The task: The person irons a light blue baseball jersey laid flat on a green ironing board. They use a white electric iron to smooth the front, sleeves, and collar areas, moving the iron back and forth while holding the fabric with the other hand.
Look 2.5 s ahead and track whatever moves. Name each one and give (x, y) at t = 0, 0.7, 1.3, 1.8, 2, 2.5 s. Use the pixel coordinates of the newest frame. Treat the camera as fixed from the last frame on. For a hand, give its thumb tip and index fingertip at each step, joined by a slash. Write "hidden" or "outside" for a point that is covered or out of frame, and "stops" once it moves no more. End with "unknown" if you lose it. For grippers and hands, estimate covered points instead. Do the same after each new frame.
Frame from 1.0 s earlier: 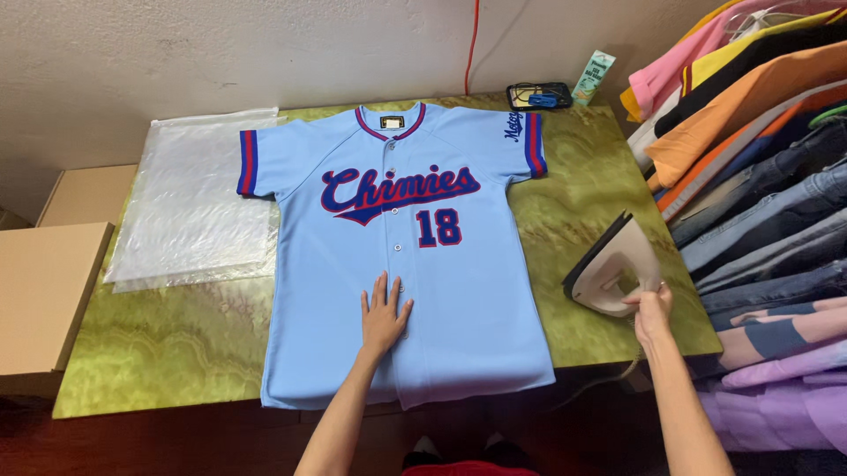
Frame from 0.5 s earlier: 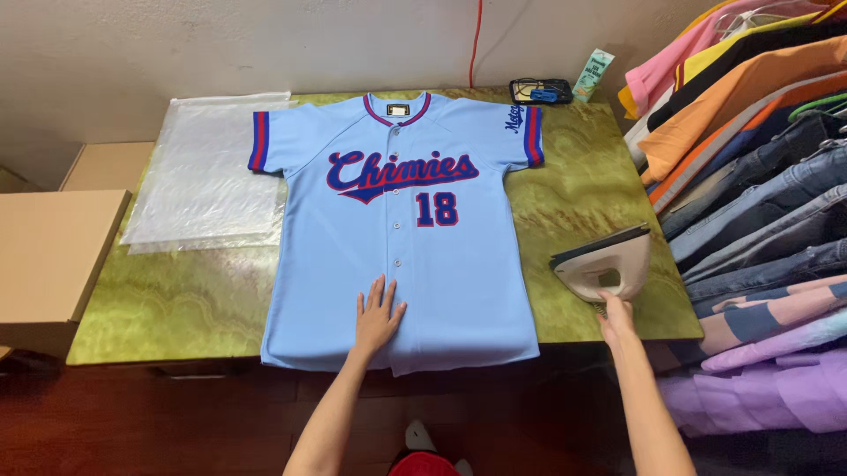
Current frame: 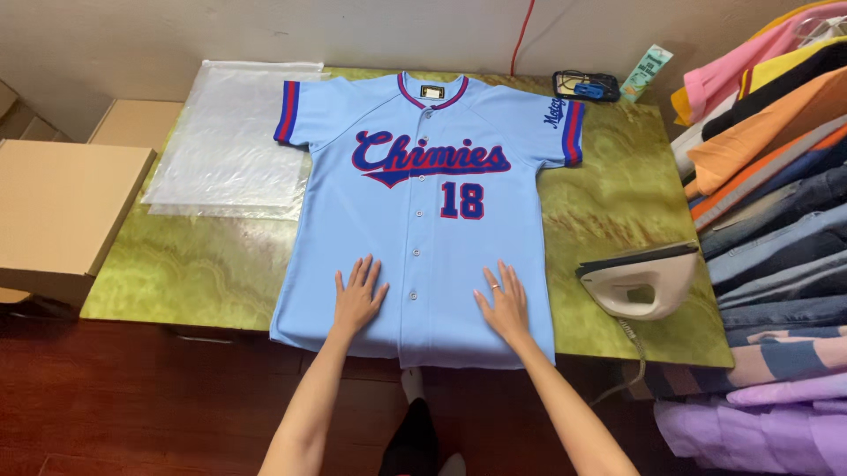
light blue baseball jersey: (420, 216) (424, 183) (424, 173) (422, 180) (421, 179) (422, 164)
left hand: (387, 286)/(380, 262) (399, 205)/(395, 186) (393, 193)/(385, 175) (379, 219)/(372, 200) (408, 232)/(400, 210) (417, 195)/(408, 176)
right hand: (476, 294)/(485, 271) (472, 217)/(480, 197) (459, 206)/(475, 188) (465, 230)/(476, 211) (440, 238)/(448, 217) (431, 198)/(441, 180)

